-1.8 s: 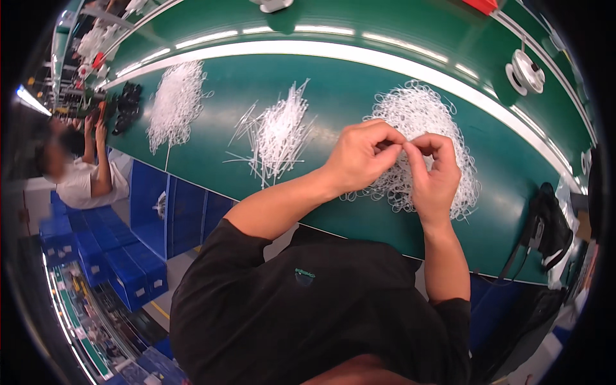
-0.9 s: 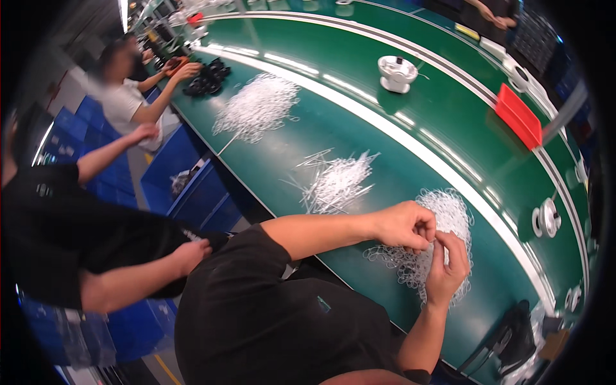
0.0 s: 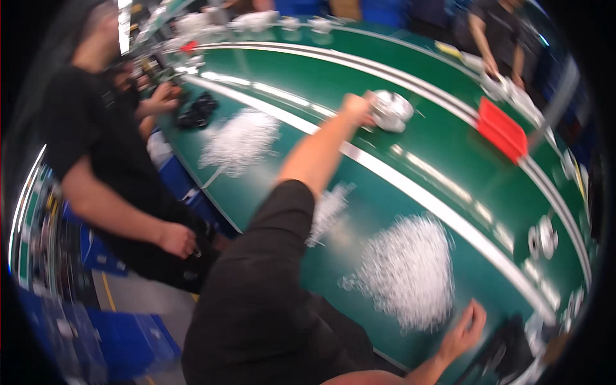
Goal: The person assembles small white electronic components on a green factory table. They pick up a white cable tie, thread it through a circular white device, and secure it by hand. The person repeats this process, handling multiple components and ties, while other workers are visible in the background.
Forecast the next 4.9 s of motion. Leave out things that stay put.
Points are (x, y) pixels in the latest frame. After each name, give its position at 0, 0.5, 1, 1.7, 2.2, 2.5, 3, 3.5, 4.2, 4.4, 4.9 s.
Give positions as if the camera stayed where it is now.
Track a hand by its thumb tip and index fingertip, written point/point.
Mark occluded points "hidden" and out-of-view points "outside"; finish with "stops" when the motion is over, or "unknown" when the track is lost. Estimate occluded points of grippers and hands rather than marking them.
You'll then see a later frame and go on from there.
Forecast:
round white device with wires: (389, 111) (445, 132) (495, 272) (500, 293) (502, 296) (503, 298) (503, 295) (500, 295) (502, 297) (502, 295) (503, 244)
white cable tie: hidden hidden hidden (506, 235) (512, 256) (508, 260) (505, 261) hidden hidden hidden hidden
left hand: (367, 93)/(363, 107) (424, 130)/(426, 134) (476, 248)/(470, 251) (504, 235)/(505, 233) (509, 257)/(514, 252) (505, 260)/(509, 258) (500, 258)/(499, 255) (488, 258)/(494, 263) (490, 255)/(494, 254) (492, 252)/(494, 247) (486, 209)/(477, 215)
right hand: (470, 307)/(472, 301) (480, 297)/(484, 284) (507, 270)/(508, 263) (508, 272)/(508, 266) (506, 275)/(503, 270) (506, 275)/(503, 270) (506, 274)/(509, 265) (512, 275)/(507, 269) (493, 281)/(496, 278) (498, 280)/(500, 276) (501, 273)/(500, 273)

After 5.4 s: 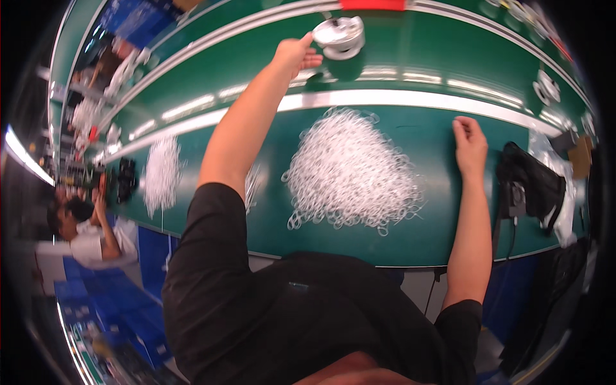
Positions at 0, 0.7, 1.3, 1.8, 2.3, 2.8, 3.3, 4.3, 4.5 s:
white cable tie: hidden hidden (254, 139) (252, 157) (281, 161) (294, 165) (289, 164) hidden hidden
left hand: (310, 37)/(311, 45) (253, 155)/(249, 152) (256, 146)/(252, 147) (238, 137)/(244, 136) (269, 157)/(271, 152) (290, 166)/(291, 161) (283, 163)/(285, 158) (253, 156)/(249, 156) (254, 159)/(251, 159)
right hand: (456, 122)/(458, 120) (463, 127)/(465, 123) (467, 127)/(468, 122) (378, 141)/(379, 124) (292, 175)/(293, 166) (296, 161)/(304, 147) (296, 168)/(294, 165) (319, 149)/(321, 145) (317, 151)/(320, 147)

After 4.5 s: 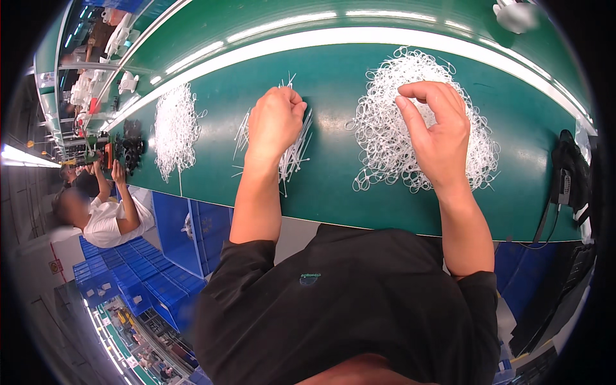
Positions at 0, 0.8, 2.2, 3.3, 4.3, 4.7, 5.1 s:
white cable tie: hidden (292, 83) (361, 110) hidden hidden hidden hidden
left hand: (298, 104)/(292, 104) (292, 78)/(289, 79) (352, 108)/(354, 102) (314, 94)/(308, 94) (338, 98)/(340, 90) (346, 104)/(348, 97) (348, 104)/(349, 97)
right hand: (403, 100)/(406, 96) (390, 109)/(394, 104) (373, 117)/(371, 112) (398, 102)/(400, 96) (367, 128)/(372, 116) (375, 119)/(378, 110) (379, 119)/(380, 110)

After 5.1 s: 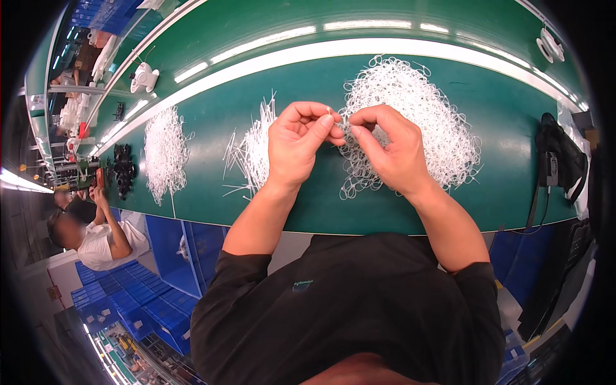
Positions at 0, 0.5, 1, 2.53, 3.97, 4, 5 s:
white cable tie: hidden hidden hidden (209, 133) (352, 116) (351, 116) hidden
left hand: (327, 118)/(328, 111) (336, 124)/(336, 116) (340, 128)/(341, 121) (208, 151)/(205, 153) (348, 124)/(345, 116) (346, 122)/(344, 116) (322, 111)/(318, 108)
right hand: (358, 128)/(357, 119) (356, 127)/(355, 124) (356, 126)/(357, 119) (362, 126)/(362, 113) (361, 121)/(365, 113) (360, 121)/(364, 114) (372, 111)/(375, 106)

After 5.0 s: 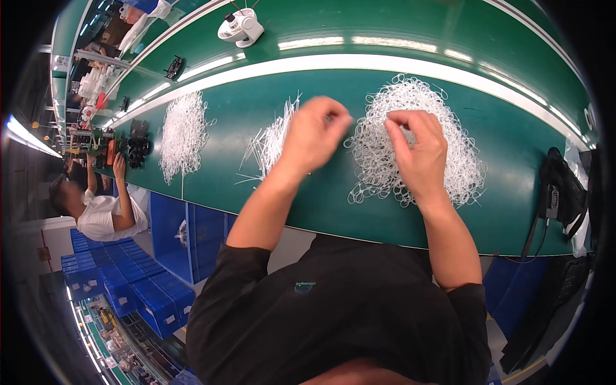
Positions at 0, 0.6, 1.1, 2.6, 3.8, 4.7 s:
white cable tie: hidden hidden (294, 89) (367, 126) (382, 127) hidden
left hand: (343, 118)/(340, 114) (296, 101)/(290, 100) (296, 96)/(292, 97) (357, 122)/(358, 117) (359, 123)/(359, 119) (308, 127)/(303, 128)
right hand: (389, 124)/(393, 120) (387, 126)/(391, 121) (384, 128)/(388, 123) (377, 135)/(376, 131) (387, 127)/(397, 122) (395, 123)/(401, 114)

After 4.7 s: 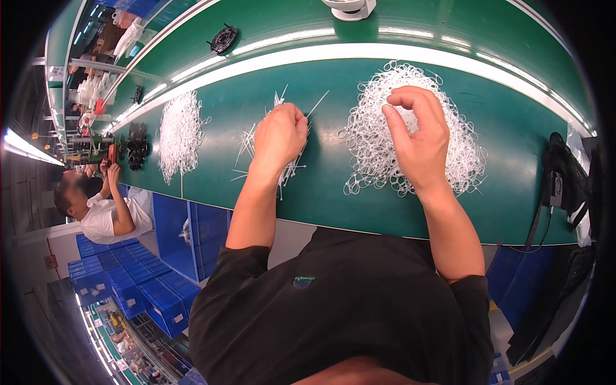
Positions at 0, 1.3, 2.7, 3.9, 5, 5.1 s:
round white device with wires: (349, 7) (349, 7) (349, 7) (349, 7) (482, 23) (496, 39)
white cable tie: hidden (382, 103) (369, 116) (433, 116) hidden hidden
left hand: (302, 119)/(296, 121) (371, 106)/(368, 103) (363, 116)/(360, 110) (423, 123)/(425, 113) (472, 14)/(469, 19) (485, 29)/(483, 34)
right hand: (388, 110)/(393, 101) (391, 110)/(393, 98) (376, 122)/(379, 119) (447, 123)/(444, 112) (524, 125)/(523, 118) (535, 126)/(533, 117)

